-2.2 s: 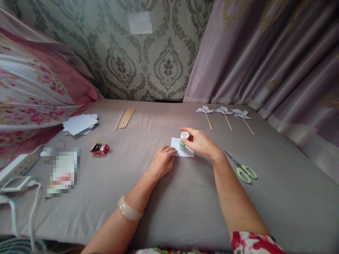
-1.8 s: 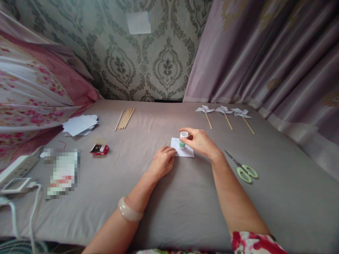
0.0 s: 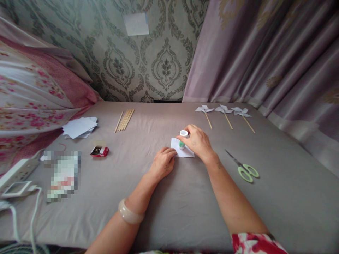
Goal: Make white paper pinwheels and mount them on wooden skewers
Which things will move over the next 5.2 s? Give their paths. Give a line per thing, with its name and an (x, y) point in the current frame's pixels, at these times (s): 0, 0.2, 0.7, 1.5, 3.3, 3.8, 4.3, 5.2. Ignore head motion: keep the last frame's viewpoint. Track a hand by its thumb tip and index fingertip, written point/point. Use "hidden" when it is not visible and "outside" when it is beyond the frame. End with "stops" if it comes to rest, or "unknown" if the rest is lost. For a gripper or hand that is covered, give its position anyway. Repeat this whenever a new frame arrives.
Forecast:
green and white glue stick: (183, 140) (182, 140) (183, 139) (194, 131) (123, 139) stops
left hand: (173, 157)/(180, 156) (173, 157)/(179, 156) (173, 157)/(179, 156) (173, 157)/(179, 156) (129, 140)/(126, 141) (129, 141)/(125, 142) (134, 148)/(130, 150) (180, 162)/(180, 155)
right hand: (178, 137)/(183, 134) (179, 139)/(178, 132) (179, 137)/(183, 134) (198, 121)/(200, 124) (206, 144)/(206, 144) (198, 145)/(200, 147) (184, 157)/(182, 155) (187, 157)/(184, 159)

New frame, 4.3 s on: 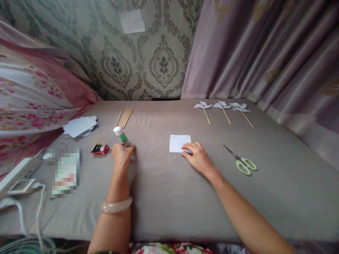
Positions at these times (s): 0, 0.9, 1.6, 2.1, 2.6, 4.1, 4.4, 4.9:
left hand: (134, 145)/(129, 148) (178, 158)/(179, 151) (183, 154)/(182, 155) (182, 153)/(182, 153) (182, 150)/(182, 152) stops
right hand: (183, 153)/(181, 150) (185, 152)/(182, 154) (188, 155)/(186, 155) (188, 151)/(185, 154) (187, 152)/(186, 148) (192, 154)/(183, 151) stops

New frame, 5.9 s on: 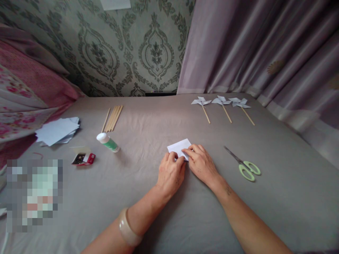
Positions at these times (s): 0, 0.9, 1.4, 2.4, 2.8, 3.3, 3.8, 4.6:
left hand: (183, 163)/(184, 161) (176, 163)/(177, 159) (167, 153)/(172, 150) (174, 166)/(180, 168) (177, 169)/(180, 167) (182, 168)/(178, 169) (181, 166)/(177, 169) (182, 165)/(181, 163)
right hand: (190, 155)/(181, 151) (201, 153)/(195, 145) (192, 162)/(186, 157) (183, 170)/(182, 168) (184, 167)/(183, 168) (185, 163)/(184, 166) (186, 155)/(183, 156) (184, 155)/(182, 156)

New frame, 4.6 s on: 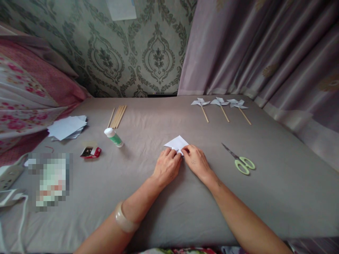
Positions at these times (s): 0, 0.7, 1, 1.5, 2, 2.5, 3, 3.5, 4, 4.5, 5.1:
right hand: (183, 150)/(182, 151) (183, 150)/(180, 151) (183, 150)/(179, 150) (182, 150)/(178, 150) (182, 150)/(178, 151) (182, 146)/(179, 149) (181, 147)/(178, 149) (184, 149)/(180, 150) (183, 150)/(180, 151) (182, 150)/(181, 153) (192, 149)/(189, 150)

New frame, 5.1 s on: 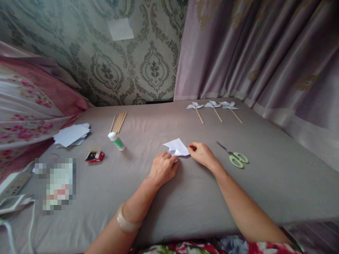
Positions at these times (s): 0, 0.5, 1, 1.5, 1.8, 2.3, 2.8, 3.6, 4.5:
left hand: (178, 162)/(176, 162) (166, 152)/(169, 152) (173, 151)/(173, 147) (176, 154)/(178, 151) (177, 154)/(178, 153) (169, 152)/(174, 150) (166, 152)/(171, 150) (170, 153)/(172, 150) (127, 140)/(121, 141)
right hand: (189, 149)/(187, 149) (182, 156)/(181, 160) (186, 150)/(181, 149) (184, 152)/(178, 149) (182, 151)/(178, 151) (179, 153)/(177, 155) (186, 149)/(179, 148) (192, 150)/(185, 146) (194, 146)/(192, 146)

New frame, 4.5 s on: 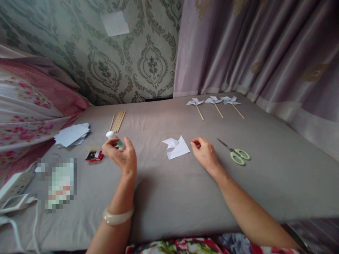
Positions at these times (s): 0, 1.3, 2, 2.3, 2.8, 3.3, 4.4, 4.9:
green and white glue stick: (117, 141) (161, 143) (182, 137) (187, 137) (179, 139) (176, 142) stops
left hand: (125, 139)/(119, 140) (167, 145)/(162, 146) (169, 147)/(166, 146) (168, 153)/(170, 146) (168, 155)/(172, 150) stops
right hand: (193, 143)/(191, 143) (179, 148)/(178, 141) (188, 141)/(189, 140) (188, 134)/(192, 128) (178, 140)/(176, 132) (175, 142)/(170, 135) (173, 140)/(165, 133) (173, 140)/(170, 135)

